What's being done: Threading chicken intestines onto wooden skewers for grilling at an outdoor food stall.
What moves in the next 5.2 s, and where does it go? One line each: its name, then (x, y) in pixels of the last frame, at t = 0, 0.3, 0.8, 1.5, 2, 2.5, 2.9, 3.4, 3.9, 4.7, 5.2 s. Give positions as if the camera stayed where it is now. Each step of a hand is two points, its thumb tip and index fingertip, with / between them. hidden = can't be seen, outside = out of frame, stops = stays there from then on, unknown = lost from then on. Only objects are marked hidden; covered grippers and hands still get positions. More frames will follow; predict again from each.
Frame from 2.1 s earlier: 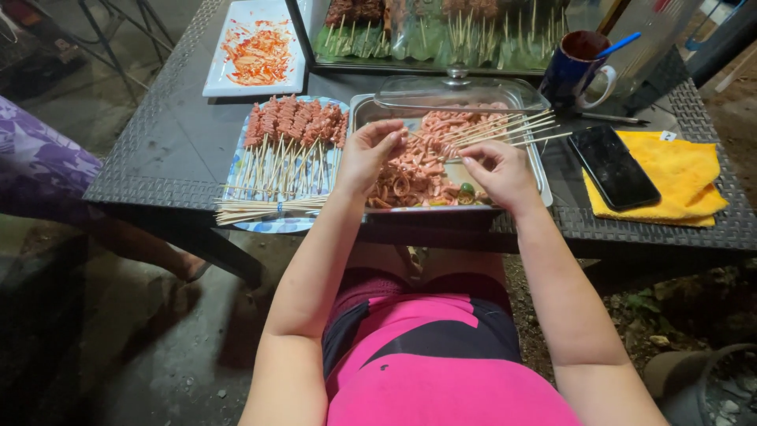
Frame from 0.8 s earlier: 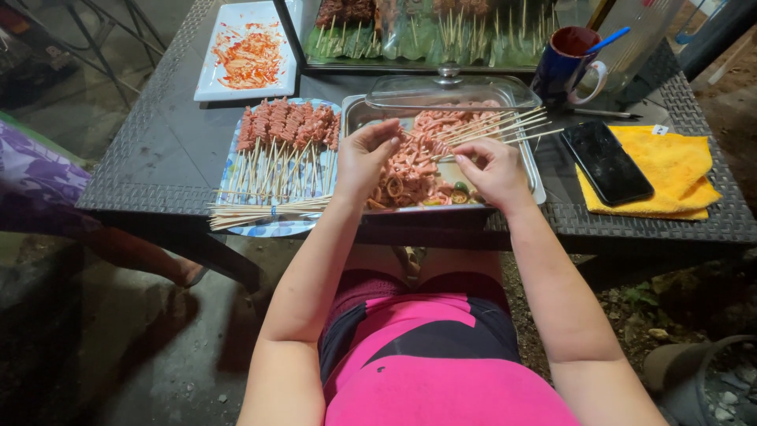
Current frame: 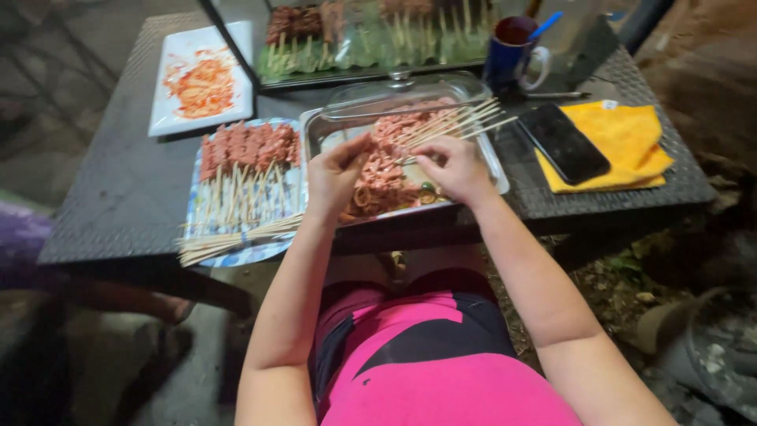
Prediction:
wooden skewer with chicken intestine: (397, 150) (387, 152) (389, 157) (392, 154) (395, 151) (389, 155) (387, 158) (393, 153) (394, 151) (407, 137) (410, 139)
left hand: (368, 154)/(367, 136) (353, 145)/(344, 131) (355, 150)/(358, 138) (360, 149)/(357, 135) (370, 158)/(375, 142) (350, 146)/(350, 135) (360, 150)/(357, 137) (359, 151)/(356, 137) (352, 146)/(346, 124) (361, 151)/(359, 138) (420, 200)/(414, 193)
right hand: (417, 158)/(413, 152) (416, 162)/(412, 155) (415, 165)/(409, 160) (418, 162)/(414, 155) (418, 159)/(413, 153) (416, 163)/(411, 158) (415, 168)/(409, 161) (418, 162)/(413, 155) (417, 160)/(413, 154) (423, 152)/(419, 143) (425, 149)/(423, 141)

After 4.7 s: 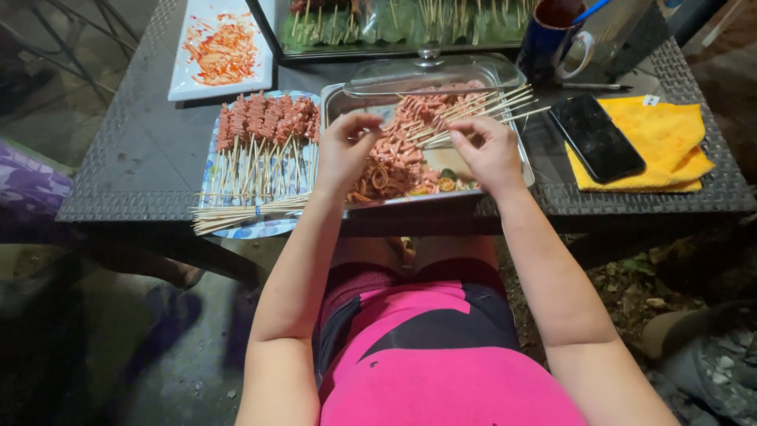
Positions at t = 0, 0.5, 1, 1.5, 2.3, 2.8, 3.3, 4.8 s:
left hand: (383, 130)/(382, 117) (439, 186)/(433, 179) (383, 140)/(385, 135) (371, 154)/(377, 151) (375, 170)/(374, 128) (388, 165)/(385, 136) (380, 136)/(380, 131) (407, 154)/(411, 148)

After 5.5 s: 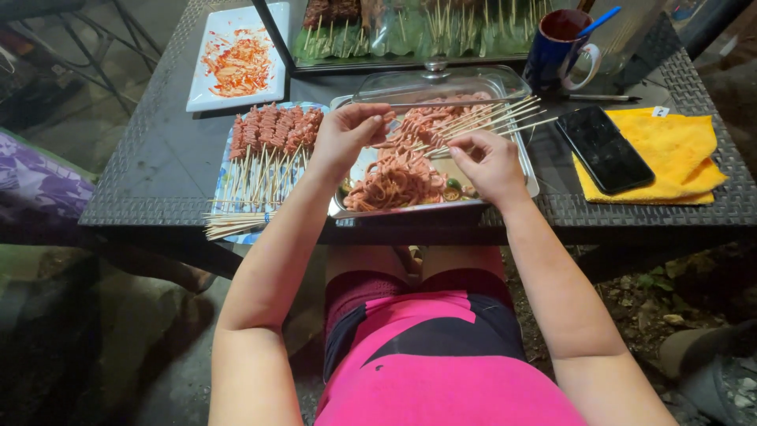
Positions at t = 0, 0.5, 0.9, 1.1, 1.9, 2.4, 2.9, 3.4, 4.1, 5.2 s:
wooden skewer with chicken intestine: (431, 138) (429, 138) (428, 138) (429, 138) (430, 135) (424, 139) (417, 143) (420, 141) (421, 139) (443, 115)
strand of raw chicken intestine: (389, 123) (386, 122) (386, 122) (390, 123) (402, 125) (395, 130) (396, 139) (397, 136) (401, 132) (422, 99)
left hand: (381, 119)/(387, 106) (379, 118)/(385, 105) (379, 116)/(383, 104) (384, 120)/(388, 108) (394, 128)/(403, 111) (383, 126)/(381, 103) (386, 130)/(392, 122) (380, 133)/(385, 117) (387, 128)/(385, 108) (452, 118)/(442, 99)
right hand: (451, 151)/(447, 144) (450, 151)/(446, 144) (450, 150)/(446, 143) (451, 149)/(447, 142) (450, 148)/(448, 141) (449, 152)/(446, 145) (446, 156)/(443, 149) (446, 154)/(444, 149) (445, 153)/(445, 148) (462, 140)/(461, 134)

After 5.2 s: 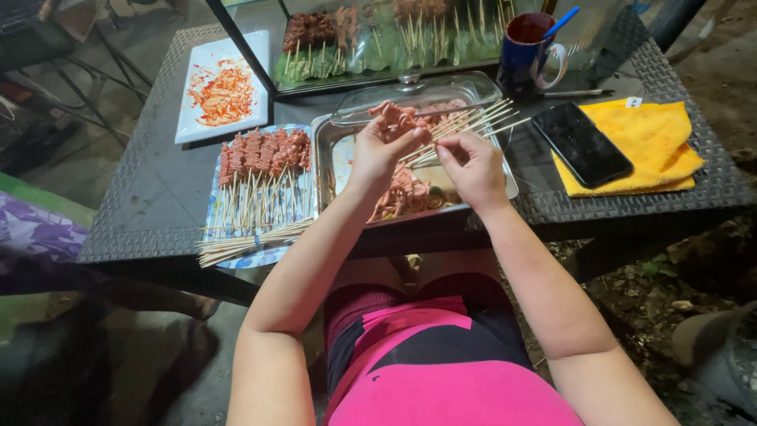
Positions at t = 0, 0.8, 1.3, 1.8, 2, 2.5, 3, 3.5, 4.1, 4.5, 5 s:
wooden skewer with chicken intestine: (415, 127) (416, 130) (416, 133) (411, 135) (409, 135) (406, 141) (404, 147) (409, 141) (412, 138) (411, 123) (412, 121)
strand of raw chicken intestine: (393, 114) (398, 113) (399, 117) (391, 122) (390, 124) (386, 133) (385, 140) (389, 129) (394, 123) (394, 109) (395, 106)
left hand: (424, 129)/(413, 111) (388, 108)/(391, 97) (392, 114)/(394, 103) (371, 121)/(366, 112) (376, 124)/(370, 113) (372, 126)/(372, 114) (381, 140)/(386, 130) (403, 137)/(398, 117) (378, 110)/(392, 107) (408, 129)/(405, 118) (420, 121)/(416, 107)

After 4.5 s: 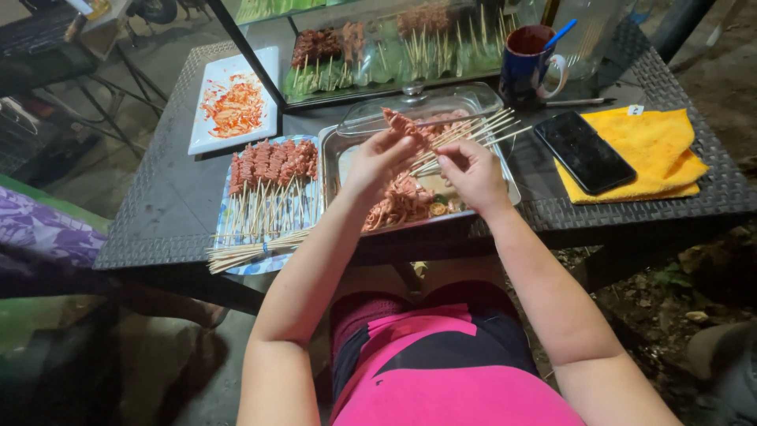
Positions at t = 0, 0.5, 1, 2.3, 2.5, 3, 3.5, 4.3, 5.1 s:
wooden skewer with chicken intestine: (413, 133) (414, 130) (414, 134) (321, 97) (256, 135) (255, 157) (364, 106) (369, 130) (369, 142)
strand of raw chicken intestine: (396, 120) (398, 116) (400, 120) (317, 63) (255, 115) (257, 137) (367, 79) (354, 110) (350, 126)
left hand: (410, 138)/(408, 128) (422, 130)/(418, 117) (394, 110)/(397, 96) (334, 160)/(337, 152) (262, 187)/(259, 184) (247, 198)/(247, 195) (358, 171)/(359, 165) (363, 121)/(356, 110) (341, 119)/(340, 100)
right hand: (441, 158)/(437, 152) (444, 156)/(439, 150) (443, 158)/(437, 152) (403, 148)/(405, 122) (432, 144)/(434, 125) (435, 149)/(434, 134) (376, 151)/(371, 148) (396, 166)/(391, 171) (398, 165)/(390, 165)

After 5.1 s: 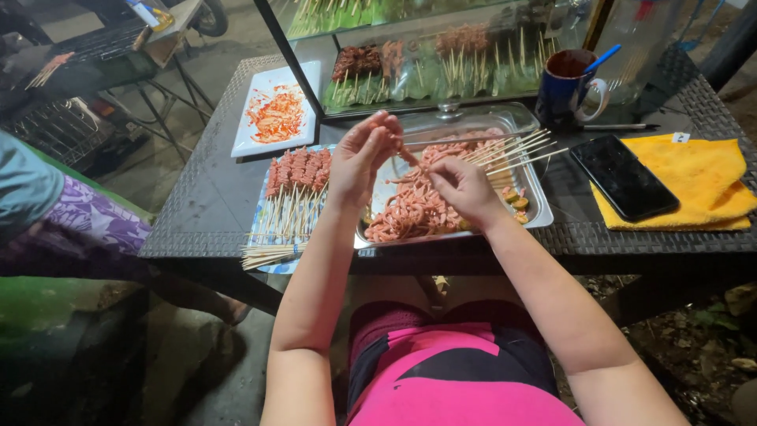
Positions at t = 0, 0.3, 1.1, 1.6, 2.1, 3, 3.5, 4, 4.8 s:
wooden skewer with chicken intestine: (406, 153) (401, 151) (403, 144) (404, 142) (403, 152) (433, 113) (301, 174) stops
strand of raw chicken intestine: (389, 137) (379, 140) (386, 130) (388, 127) (383, 137) (426, 88) (306, 160) hidden hidden
left hand: (382, 130)/(381, 112) (366, 156)/(370, 142) (413, 196)/(418, 182) (410, 167)/(408, 154) (394, 136)/(393, 121) (460, 191)/(454, 188) (291, 215)/(288, 211) (293, 204)/(285, 201) (382, 199)/(383, 196)
right hand: (432, 176)/(424, 176) (432, 168)/(430, 167) (438, 164)/(431, 170) (435, 166)/(429, 169) (433, 171)/(429, 172) (451, 157)/(451, 157) (439, 165)/(438, 159) (469, 143)/(470, 134) (510, 176)/(505, 172)

